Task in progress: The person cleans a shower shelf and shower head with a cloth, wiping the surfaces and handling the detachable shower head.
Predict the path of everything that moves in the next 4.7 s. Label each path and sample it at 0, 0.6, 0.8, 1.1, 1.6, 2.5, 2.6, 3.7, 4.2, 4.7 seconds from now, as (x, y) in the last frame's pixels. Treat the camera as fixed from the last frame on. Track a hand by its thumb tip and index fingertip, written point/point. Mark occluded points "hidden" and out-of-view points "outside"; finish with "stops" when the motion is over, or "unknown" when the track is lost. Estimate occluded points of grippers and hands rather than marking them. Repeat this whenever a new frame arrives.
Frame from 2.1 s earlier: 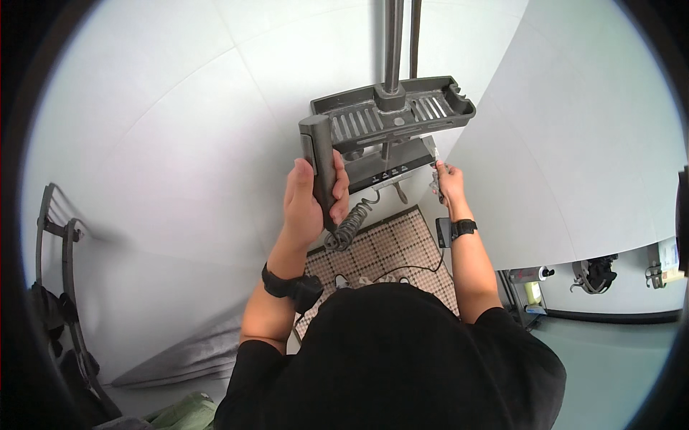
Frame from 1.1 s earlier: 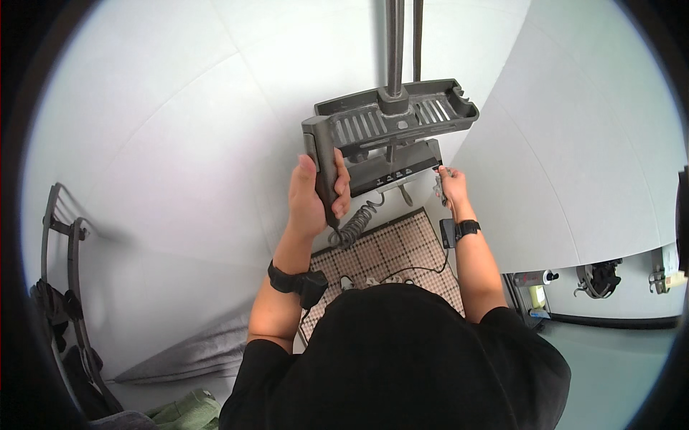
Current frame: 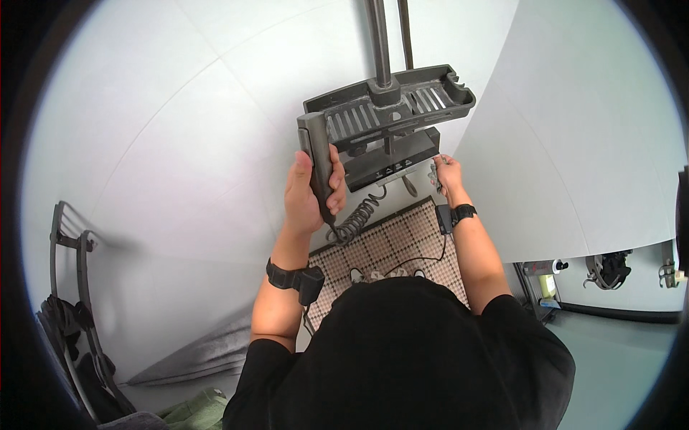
dark gray handheld shower sprayer: (318, 163) (312, 164) (308, 162) (305, 173) (327, 197) (345, 201) (346, 201) (309, 205) (312, 213) (299, 215)
small gray cleaning cloth: (434, 176) (435, 178) (435, 176) (440, 179) (453, 176) (383, 182) (381, 180) (314, 214) (318, 204) (322, 253)
left hand: (290, 149)/(334, 156) (287, 151)/(331, 154) (281, 151)/(326, 152) (282, 168)/(325, 165) (324, 205)/(340, 187) (356, 211)/(361, 201) (355, 213)/(359, 201) (282, 198)/(312, 171) (284, 202)/(311, 180) (274, 209)/(298, 190)
right hand: (435, 154)/(430, 159) (435, 156)/(431, 159) (435, 152)/(431, 154) (439, 153)/(435, 158) (445, 148)/(443, 152) (392, 183)/(378, 160) (387, 189)/(374, 162) (342, 222)/(308, 208) (336, 212)/(313, 205) (348, 252)/(329, 256)

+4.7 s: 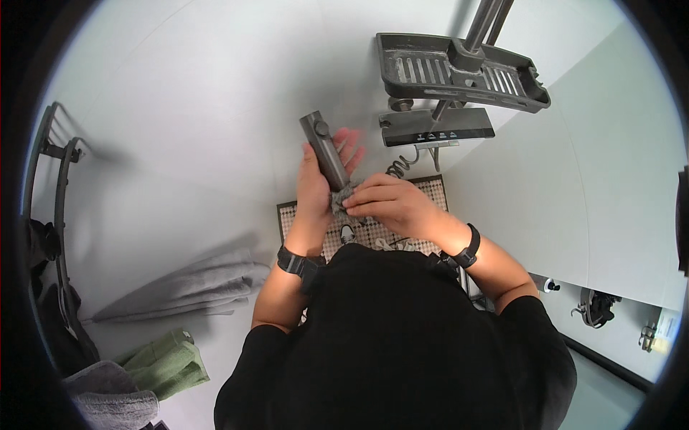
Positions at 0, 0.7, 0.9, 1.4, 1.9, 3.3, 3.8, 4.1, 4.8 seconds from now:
dark gray handheld shower sprayer: (327, 155) (309, 157) (312, 162) (324, 156) (324, 156) (322, 156) (308, 157) (329, 154) (404, 180)
small gray cleaning cloth: (344, 203) (413, 123) (412, 123) (413, 130) (409, 123) (390, 128) (470, 187) (482, 165) (428, 161)
left hand: (301, 141)/(332, 127) (285, 152)/(306, 134) (293, 158)/(311, 142) (308, 147)/(329, 137) (309, 147)/(331, 138) (308, 147)/(328, 138) (292, 143)/(321, 144) (346, 160)/(351, 154) (398, 186)/(422, 148)
right hand: (373, 210)/(353, 209) (420, 138)/(415, 127) (409, 142)/(408, 124) (416, 148)/(409, 133) (414, 143)/(402, 124) (401, 146)/(388, 125) (500, 155)/(488, 158) (499, 138)/(489, 144) (425, 156)/(425, 152)

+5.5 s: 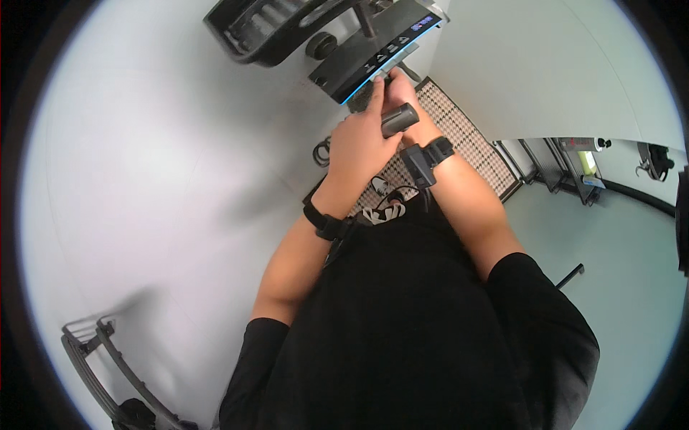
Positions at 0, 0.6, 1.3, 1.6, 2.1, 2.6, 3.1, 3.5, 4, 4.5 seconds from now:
dark gray handheld shower sprayer: (392, 121) (396, 121) (348, 166) (290, 161) (291, 165) (306, 163) (306, 169) (307, 160) stops
small gray cleaning cloth: (363, 98) (349, 107) (383, 104) (452, 73) (482, 38) (477, 16) (477, 19) (478, 19) (479, 22) (482, 28)
left hand: (397, 130)/(377, 78) (401, 129)/(379, 76) (365, 165)/(367, 136) (317, 147)/(312, 141) (316, 143)/(309, 141) (325, 141)/(318, 139) (326, 142)/(316, 144) (321, 138)/(313, 139) stops
right hand: (386, 66)/(372, 71) (371, 86)/(363, 94) (386, 83)/(383, 85) (466, 52)/(449, 55) (488, 18)/(483, 25) (468, 3)/(465, 8) outside/(472, 11) (473, 4)/(470, 10) outside/(481, 3) outside/(481, 4)

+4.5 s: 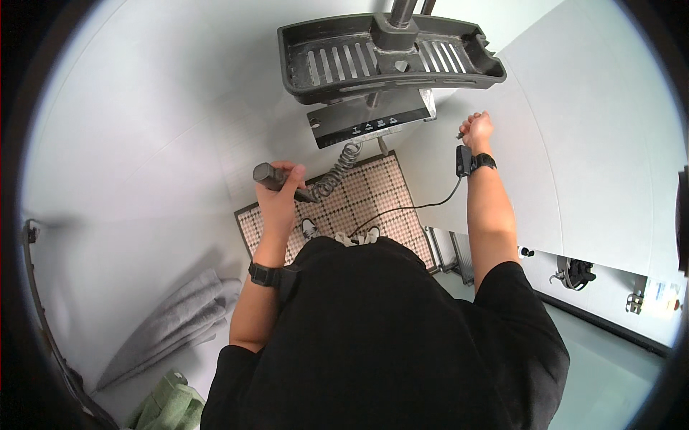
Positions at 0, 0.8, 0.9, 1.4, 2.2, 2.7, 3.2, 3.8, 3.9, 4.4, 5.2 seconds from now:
dark gray handheld shower sprayer: (279, 182) (281, 181) (281, 180) (276, 176) (274, 176) (273, 176) (273, 175) (270, 177) (269, 177) stops
small gray cleaning cloth: (462, 132) (381, 115) (379, 116) (347, 123) (357, 115) (339, 120) (320, 125) (318, 114) (329, 114) (321, 112) (342, 120)
right hand: (481, 112)/(473, 113) (395, 129)/(387, 112) (388, 137)/(379, 119) (361, 137)/(355, 123) (368, 130)/(363, 115) (369, 119)/(367, 114) (332, 131)/(324, 118) (334, 123)/(323, 114) (346, 123)/(334, 113) (332, 124)/(320, 114) (360, 134)/(353, 123)

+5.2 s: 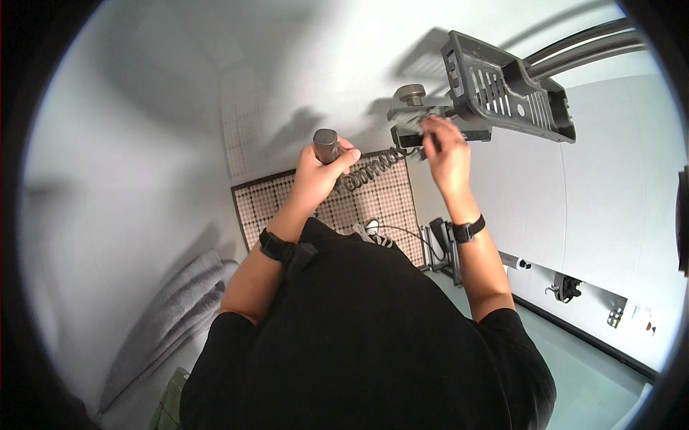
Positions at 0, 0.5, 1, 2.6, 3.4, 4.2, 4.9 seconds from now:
dark gray handheld shower sprayer: (329, 154) (334, 154) (326, 157) (322, 159) (314, 153) (320, 157) (327, 151)
small gray cleaning cloth: (415, 119) (401, 136) (416, 134) (403, 136) (409, 130) (410, 114) (409, 118)
left hand: (356, 153)/(352, 151) (361, 156)/(356, 156) (355, 158)/(348, 156) (349, 157)/(343, 157) (340, 151)/(330, 152) (344, 153)/(338, 157) (345, 150)/(333, 143)
right hand: (429, 136)/(425, 124) (418, 153)/(411, 141) (435, 146)/(428, 136) (421, 159)/(400, 147) (426, 116)/(418, 105) (417, 113)/(420, 108) (419, 122)/(417, 116)

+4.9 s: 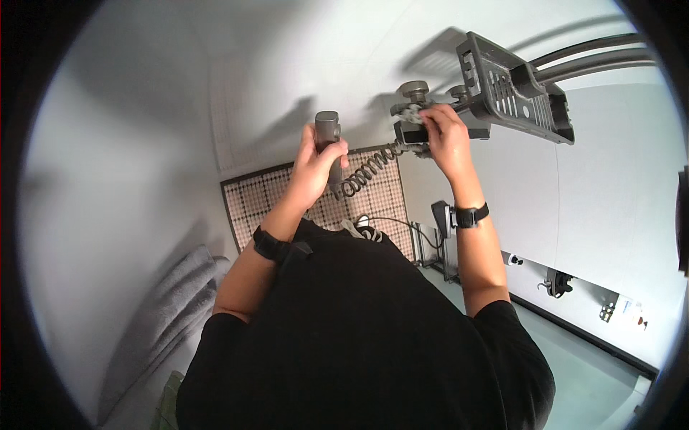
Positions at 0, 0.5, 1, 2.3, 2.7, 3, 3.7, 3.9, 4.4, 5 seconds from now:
dark gray handheld shower sprayer: (329, 144) (360, 113) (378, 91) (317, 114) (303, 118) (301, 112) (309, 118) (318, 118) (334, 110) (384, 94)
small gray cleaning cloth: (412, 114) (423, 128) (451, 145) (368, 103) (354, 123) (355, 110) (360, 104) (371, 124) (421, 128) (442, 156)
left hand: (348, 143)/(335, 136) (367, 119)/(361, 101) (389, 97)/(374, 79) (300, 108)/(291, 97) (279, 112)/(286, 113) (277, 107)/(284, 108) (301, 107)/(303, 112) (307, 109)/(304, 112) (334, 112)/(322, 95) (390, 103)/(385, 81)
right hand: (422, 118)/(420, 112) (433, 141)/(431, 132) (459, 154)/(457, 147) (386, 115)/(381, 100) (362, 114)/(349, 104) (367, 114)/(355, 105) (356, 139)/(347, 125) (371, 129)/(363, 113) (447, 127)/(445, 112) (454, 146)/(449, 129)

